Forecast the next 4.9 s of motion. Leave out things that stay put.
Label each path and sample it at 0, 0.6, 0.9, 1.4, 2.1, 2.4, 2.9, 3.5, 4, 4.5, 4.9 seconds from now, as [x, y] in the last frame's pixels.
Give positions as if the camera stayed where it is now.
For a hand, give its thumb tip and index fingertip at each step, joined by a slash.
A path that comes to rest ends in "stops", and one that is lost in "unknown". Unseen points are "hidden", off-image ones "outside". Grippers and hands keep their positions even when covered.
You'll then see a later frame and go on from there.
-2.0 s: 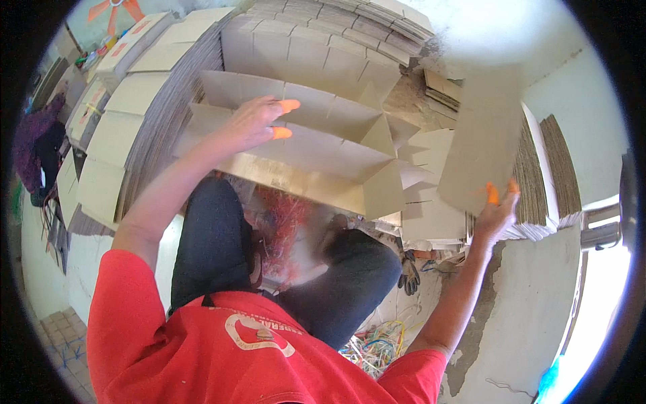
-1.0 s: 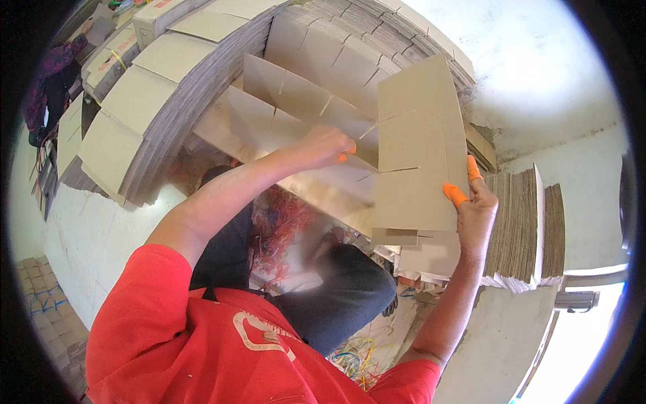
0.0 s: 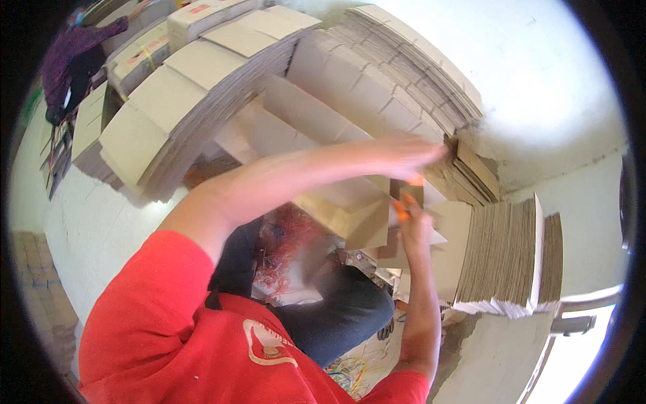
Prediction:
cardboard divider grid: [323, 162] [354, 181] [352, 175] [326, 156] [317, 150] [317, 149] [329, 161] [358, 182] stops
short slotted cardboard sheet: [382, 207] [385, 200] [383, 201] hidden hidden hidden [392, 223] [390, 202] [389, 198] [381, 193] [382, 194]
short slotted cardboard sheet: [447, 242] [447, 242] [454, 245] [421, 157] [372, 141] [363, 148] [359, 157] [346, 176] [340, 168] [329, 165] [330, 163]
left hand: [422, 183]/[440, 158] [375, 167]/[399, 138] [320, 161]/[335, 133] [325, 162]/[330, 155] [331, 164]/[335, 157] [330, 163]/[333, 157] [335, 168]/[338, 164] [323, 174]/[338, 156] [307, 164]/[317, 143] [302, 162]/[312, 143] [302, 162]/[311, 145]
right hand: [397, 208]/[406, 194] [445, 283]/[459, 276] [461, 278]/[468, 277] [456, 202]/[481, 182] [414, 173]/[433, 151] [394, 174]/[412, 150] [370, 181]/[381, 161] [451, 256]/[471, 252] [450, 274]/[461, 271] [429, 282]/[449, 291] [438, 280]/[451, 288]

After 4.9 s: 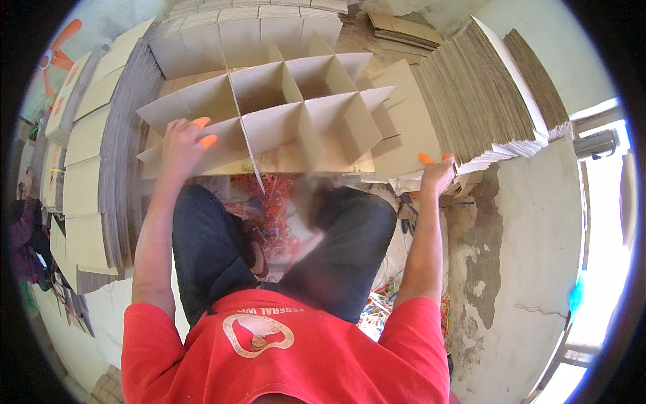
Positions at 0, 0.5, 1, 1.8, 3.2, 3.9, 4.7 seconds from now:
cardboard divider grid: [268, 111] [249, 124] [195, 139] [195, 139] [234, 116] [266, 112] [256, 26]
short slotted cardboard sheet: [302, 109] [302, 112] hidden hidden [286, 103] [289, 124] hidden
short slotted cardboard sheet: [406, 121] [392, 21] [154, 103] [148, 113] [174, 139] [204, 103] hidden
left hand: [209, 139]/[205, 120] [184, 144]/[175, 122] [182, 147]/[178, 140] [186, 138]/[181, 130] [183, 138]/[179, 125] [196, 103]/[222, 59] [196, 19]/[194, 2]
right hand: [426, 155]/[445, 155] [460, 103]/[488, 70] [270, 116]/[240, 56] [223, 118]/[208, 67] [215, 173]/[214, 159] [291, 150]/[302, 128] [425, 167]/[426, 163]

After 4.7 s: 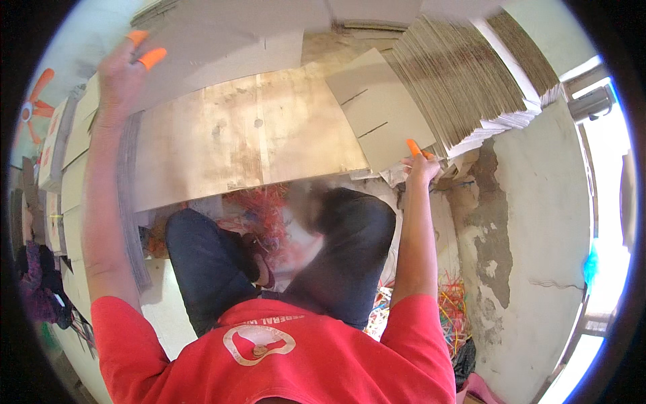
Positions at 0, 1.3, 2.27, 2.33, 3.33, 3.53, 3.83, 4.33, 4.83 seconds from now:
short slotted cardboard sheet: [382, 109] [236, 118] [244, 156] [244, 157] [257, 80] [320, 34] [326, 26] [310, 18] [304, 33]
long slotted cardboard strip: hidden hidden [215, 59] [215, 59] [215, 59] [215, 59] [215, 59] [207, 69] [209, 78]
left hand: [152, 53]/[146, 36] [183, 142]/[187, 132] [196, 154]/[199, 154] [197, 155]/[199, 155] [209, 66]/[213, 70] [243, 43]/[237, 33] [242, 40]/[244, 25] [253, 59]/[259, 54] [275, 75]/[275, 70]
right hand: [416, 155]/[418, 151] [329, 145]/[322, 144] [423, 169]/[422, 165] [428, 167]/[426, 164] [293, 103]/[305, 65] [354, 76]/[370, 48] [362, 67]/[383, 38] [335, 60]/[354, 31] [328, 68]/[333, 41]

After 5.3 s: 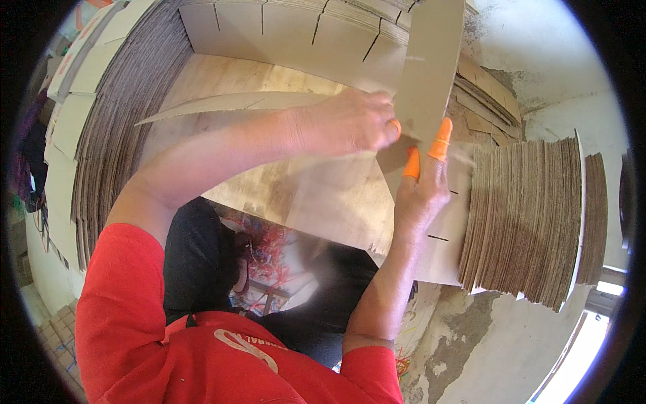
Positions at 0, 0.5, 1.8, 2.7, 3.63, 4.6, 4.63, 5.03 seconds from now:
short slotted cardboard sheet: [426, 86] [451, 79] [410, 110] [378, 202] hidden [329, 245] [331, 242] hidden
long slotted cardboard strip: [283, 103] [315, 138] [317, 182] [287, 206] [170, 230] [226, 175] [230, 176] [240, 183]
long slotted cardboard strip: [291, 42] [291, 42] [314, 74] [282, 149] [163, 175] [219, 133] stops
short slotted cardboard sheet: [442, 222] [442, 222] [442, 222] [442, 207] [371, 211] [415, 180] [414, 180] [384, 179]
left hand: [366, 139]/[379, 131] [339, 41]/[348, 16] [363, 78]/[371, 70] [235, 197]/[239, 166] [273, 255]/[287, 230] [243, 169]/[247, 146] [243, 167]/[247, 147] [280, 189]/[280, 178]
right hand: [414, 157]/[446, 126] [415, 168]/[459, 141] [404, 191]/[429, 147] [417, 264]/[413, 262] [333, 314]/[328, 306] [442, 289]/[503, 264] [440, 288]/[501, 260] [431, 271]/[487, 225]

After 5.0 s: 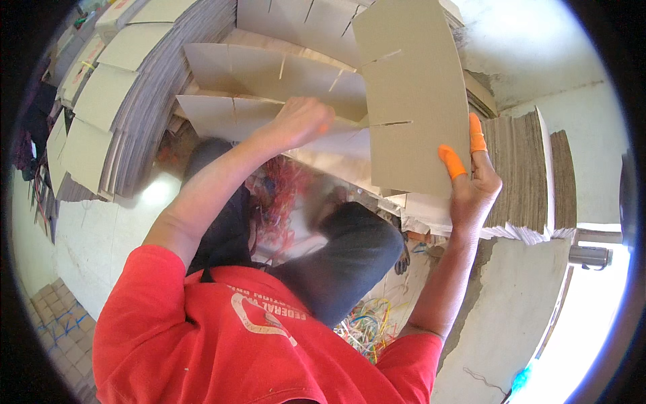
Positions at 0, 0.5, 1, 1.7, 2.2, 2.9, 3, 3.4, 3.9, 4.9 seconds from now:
short slotted cardboard sheet: hidden hidden hidden [411, 137] [413, 142] hidden hidden hidden [399, 118] [414, 145]
long slotted cardboard strip: [283, 126] [280, 124] [295, 126] [320, 137] [322, 135] [284, 127] [287, 129] [281, 131] [288, 127] [327, 137]
long slotted cardboard strip: [288, 76] [286, 71] [298, 82] [327, 87] [329, 89] [282, 79] [277, 78] [265, 72] [269, 71] [323, 85]
short slotted cardboard sheet: [414, 99] [400, 96] [367, 99] [362, 126] [366, 128] hidden hidden hidden hidden [369, 128]
short slotted cardboard sheet: hidden [546, 172] [546, 172] [546, 172] [545, 166] [399, 93] [378, 90] [339, 81] [315, 91] [314, 112]
left hand: [321, 128]/[322, 120] [326, 126]/[321, 121] [310, 70]/[310, 62] [317, 69]/[327, 49] [286, 90]/[294, 71] [280, 120]/[285, 107] [284, 118]/[287, 108] stops
right hand: [446, 154]/[472, 119] [433, 137]/[454, 99] [384, 140]/[397, 104] [427, 152]/[439, 138] [536, 197]/[545, 204] [448, 145]/[472, 114] [424, 136]/[448, 104] [388, 120]/[410, 80] [347, 125]/[357, 89] [525, 174]/[549, 167]

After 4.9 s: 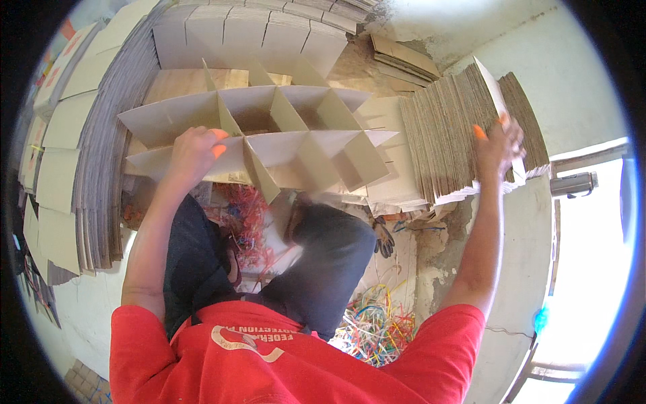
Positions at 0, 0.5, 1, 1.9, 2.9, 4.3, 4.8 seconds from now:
short slotted cardboard sheet: [353, 136] [355, 138] [352, 154] hidden hidden [322, 126] [325, 124]
long slotted cardboard strip: [268, 155] [267, 156] [236, 158] [192, 163] [195, 164] [197, 166] [244, 147]
long slotted cardboard strip: [247, 106] [247, 107] [211, 112] [157, 118] [155, 117] [149, 117] [212, 101]
short slotted cardboard sheet: [244, 136] [243, 138] [243, 148] [258, 189] [261, 188] [258, 182] [234, 129]
short slotted cardboard sheet: [496, 106] [499, 104] [199, 88] [127, 136] [125, 138] [161, 135] [171, 135]
left hand: [222, 149]/[223, 137] [205, 151]/[209, 132] [165, 155]/[161, 141] [172, 151]/[170, 141] [175, 150]/[172, 142] [177, 146]/[176, 136] [176, 149]/[172, 136]
right hand: [480, 128]/[504, 113] [508, 143]/[513, 147] [413, 71]/[439, 33] [224, 109]/[224, 58] [222, 116]/[219, 63] [199, 130]/[186, 95] [209, 177]/[213, 160]

